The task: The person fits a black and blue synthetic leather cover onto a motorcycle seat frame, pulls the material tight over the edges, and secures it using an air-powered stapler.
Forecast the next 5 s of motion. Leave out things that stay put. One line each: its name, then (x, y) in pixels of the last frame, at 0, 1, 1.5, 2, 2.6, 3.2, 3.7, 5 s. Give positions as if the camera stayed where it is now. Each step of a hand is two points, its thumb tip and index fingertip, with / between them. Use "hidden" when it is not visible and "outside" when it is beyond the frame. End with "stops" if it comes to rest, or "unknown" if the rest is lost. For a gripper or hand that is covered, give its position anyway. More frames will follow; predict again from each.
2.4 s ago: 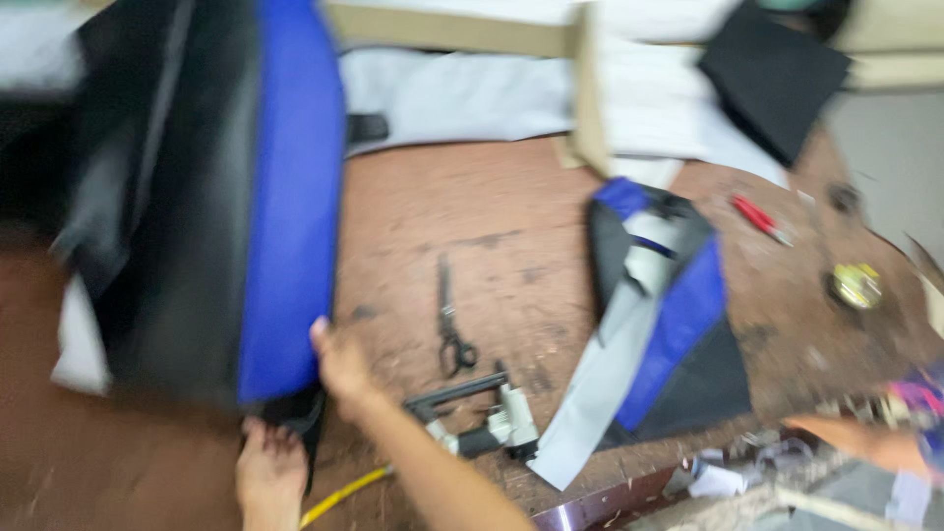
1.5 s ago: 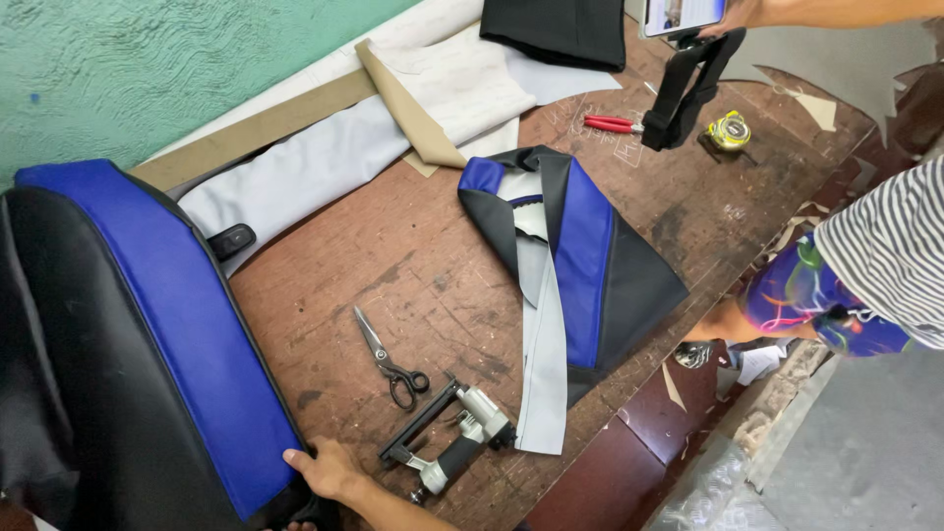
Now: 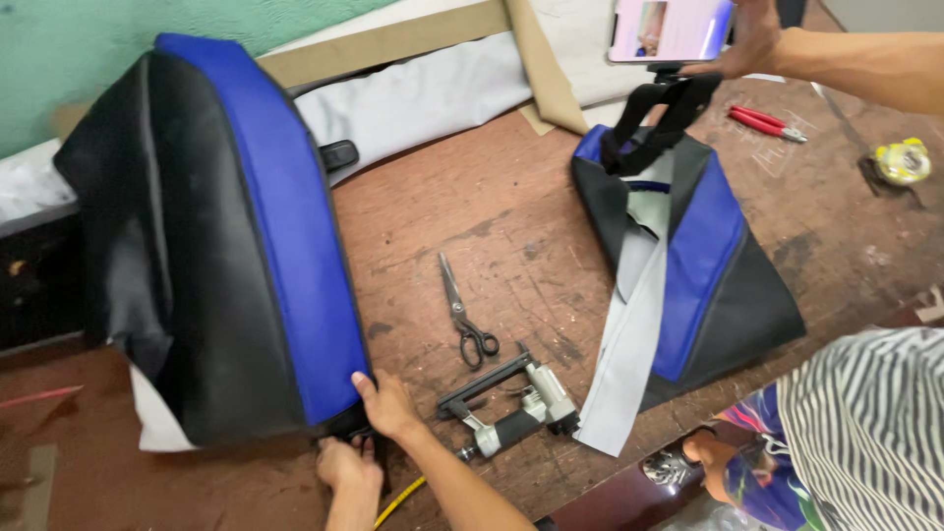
motorcycle seat with black and blue cover: (221, 251) (219, 250) (223, 251) (224, 249) (231, 257) (221, 260) (239, 259) (284, 256)
left hand: (322, 436)/(335, 432) (341, 434)/(342, 431) (343, 431)/(345, 429) (343, 426)/(344, 422) (344, 427)/(341, 428) (343, 422)/(353, 414) (342, 436)/(340, 431) (223, 473)/(224, 467)
right hand: (355, 376)/(368, 378) (361, 373)/(367, 376) (361, 372)/(368, 374) (362, 366)/(372, 366) (363, 369)/(373, 370) (366, 371)/(378, 373) (366, 367)/(379, 358) (284, 341)/(274, 341)

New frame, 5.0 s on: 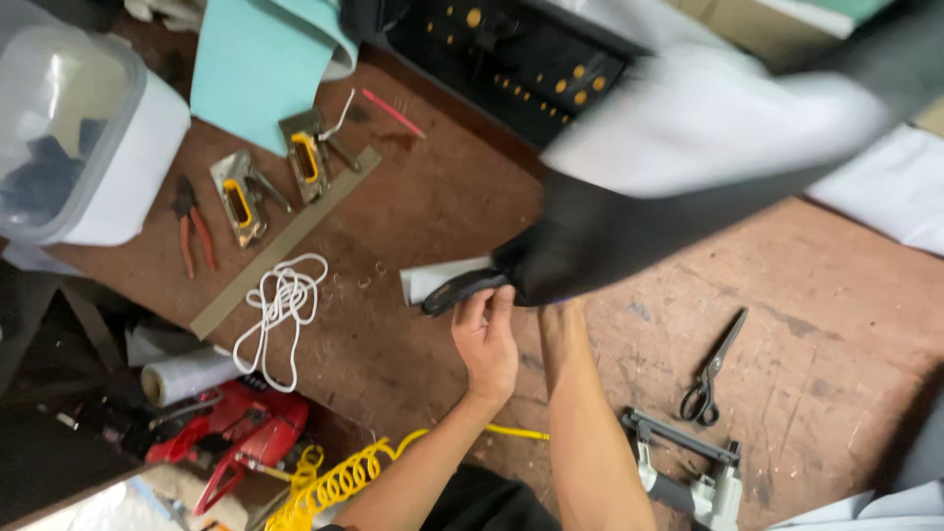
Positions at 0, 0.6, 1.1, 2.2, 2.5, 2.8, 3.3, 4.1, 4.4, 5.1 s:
motorcycle seat with black and blue cover: (693, 170) (792, 329) (918, 392) (910, 373) outside outside outside outside outside outside
left hand: (500, 293)/(500, 288) (600, 413)/(613, 398) (701, 441)/(727, 422) (726, 428)/(756, 416) (770, 495)/(824, 444) (815, 460)/(875, 447) outside outside outside outside
right hand: (594, 229)/(572, 214) (613, 338)/(609, 320) outside outside (782, 514)/(890, 475) outside outside outside outside outside

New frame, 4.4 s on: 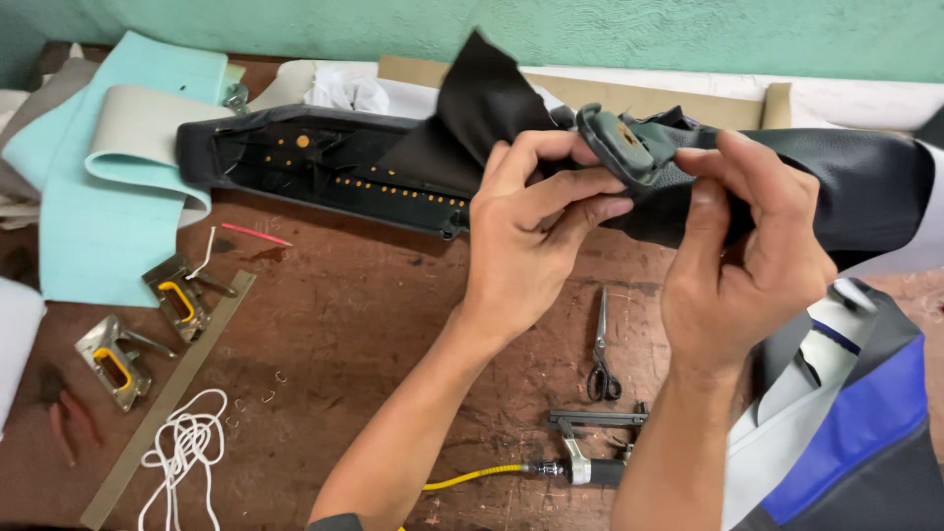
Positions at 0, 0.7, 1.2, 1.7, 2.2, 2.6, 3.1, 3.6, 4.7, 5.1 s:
motorcycle seat with black and blue cover: (708, 177) (705, 172) (711, 178) (700, 174) (703, 175) (696, 170) (724, 157) (720, 163) (728, 175) (744, 185)
left hand: (618, 204)/(617, 173) (638, 198)/(651, 165) (638, 183)/(637, 157) (611, 203)/(600, 156) (601, 207)/(587, 165) (590, 181)/(599, 169) (587, 193)/(437, 103) (566, 193)/(549, 138) (623, 199)/(637, 170) (628, 189)/(624, 176)
right hand: (710, 172)/(726, 146) (673, 162)/(696, 136) (756, 151)/(755, 124) (759, 189)/(748, 136) (749, 188)/(738, 142) (689, 199)/(709, 148) (740, 165)/(751, 137) (740, 175)/(756, 145) (759, 168)/(776, 156) (737, 167)/(761, 144)

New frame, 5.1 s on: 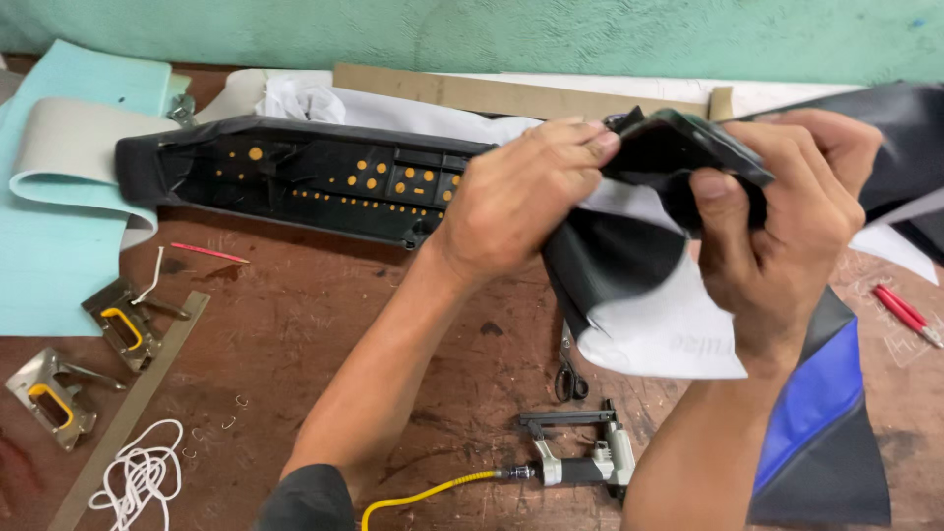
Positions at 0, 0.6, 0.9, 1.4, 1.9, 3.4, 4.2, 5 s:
motorcycle seat with black and blue cover: (701, 184) (713, 170) (709, 169) (706, 162) (641, 163) (554, 256) (552, 258) (607, 246)
black-handled scissors: (566, 361) (566, 361) (566, 361) (566, 361) (566, 361) hidden (531, 422) hidden
left hand: (591, 191)/(586, 179) (630, 180)/(565, 156) (621, 175)/(574, 161) (594, 189)/(605, 139) (495, 195)/(505, 141) (447, 371)/(433, 354) (446, 406)/(439, 394) (531, 400)/(495, 297)
right hand: (693, 167)/(715, 144) (628, 190)/(683, 143) (663, 180)/(679, 160) (650, 168)/(692, 137) (699, 182)/(730, 145) (594, 351)/(595, 347) (540, 376)/(536, 377) (551, 351)/(536, 348)

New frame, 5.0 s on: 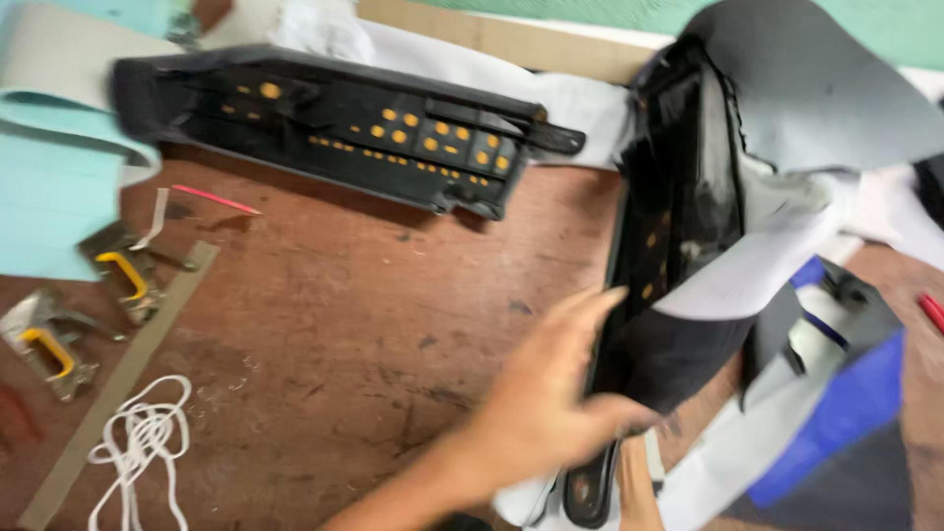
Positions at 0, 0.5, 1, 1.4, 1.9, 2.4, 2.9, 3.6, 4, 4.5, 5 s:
motorcycle seat with black and blue cover: (701, 243) (743, 219) (543, 231) (542, 213) (524, 199) (525, 191) (503, 190) (492, 196) (480, 191) (516, 200) (514, 203)
black-handled scissors: hidden hidden hidden hidden hidden hidden (587, 240) (615, 273) (622, 331) (633, 399) (637, 423)
left hand: (640, 416)/(608, 298) (742, 424)/(701, 338) (616, 322)/(540, 282) (609, 338)/(524, 263) (604, 388)/(611, 364) (621, 375)/(639, 351) (614, 354)/(631, 337) (597, 365)/(621, 350) (589, 360)/(608, 346) (588, 362)/(606, 350) (580, 367)/(597, 354)
right hand: (597, 339)/(580, 334) (600, 310)/(579, 306) (558, 282)/(534, 279) (600, 320)/(572, 316) (599, 309)/(569, 304) (586, 273)/(553, 268) (593, 249)/(561, 256) (610, 275)/(581, 269) (636, 317)/(602, 305) (626, 396)/(631, 354) (621, 401)/(628, 402)

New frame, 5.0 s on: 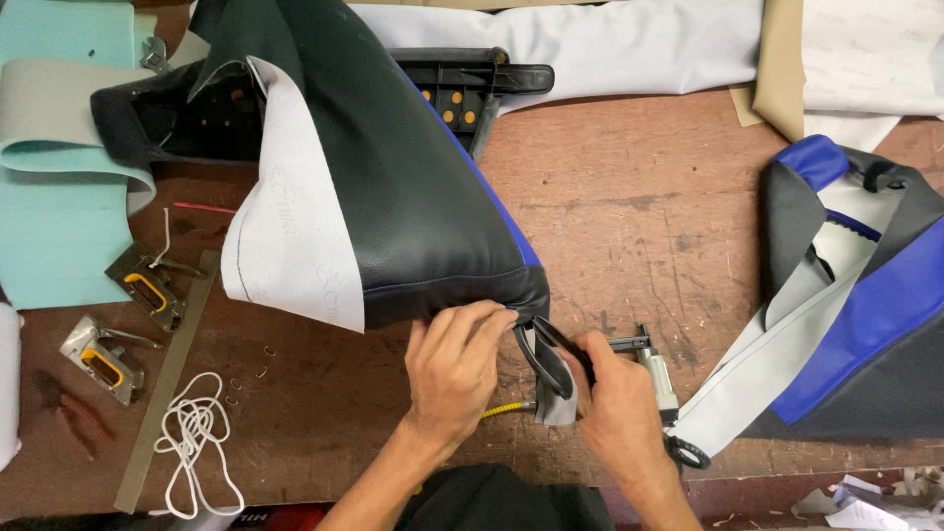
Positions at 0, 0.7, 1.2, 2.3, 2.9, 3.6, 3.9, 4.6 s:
motorcycle seat with black and blue cover: (383, 177) (378, 181) (377, 177) (388, 165) (389, 172) (386, 185) (383, 192) (395, 206)
black-handled scissors: (590, 369) (583, 442) (579, 370) (598, 311) (592, 304) (593, 304) (593, 308) (570, 289)
left hand: (497, 328)/(508, 313) (497, 323)/(504, 308) (497, 327)/(508, 294) (542, 249)/(533, 243) (517, 266)/(527, 259) (494, 316)/(492, 305) (496, 294)/(508, 292) (502, 306)/(496, 306)
right hand: (560, 352)/(571, 351) (570, 348)/(565, 344) (543, 335)/(538, 306) (552, 298)/(557, 245) (547, 287)/(554, 248) (558, 277)/(558, 253) (557, 282)/(560, 264) (557, 291)/(560, 278)

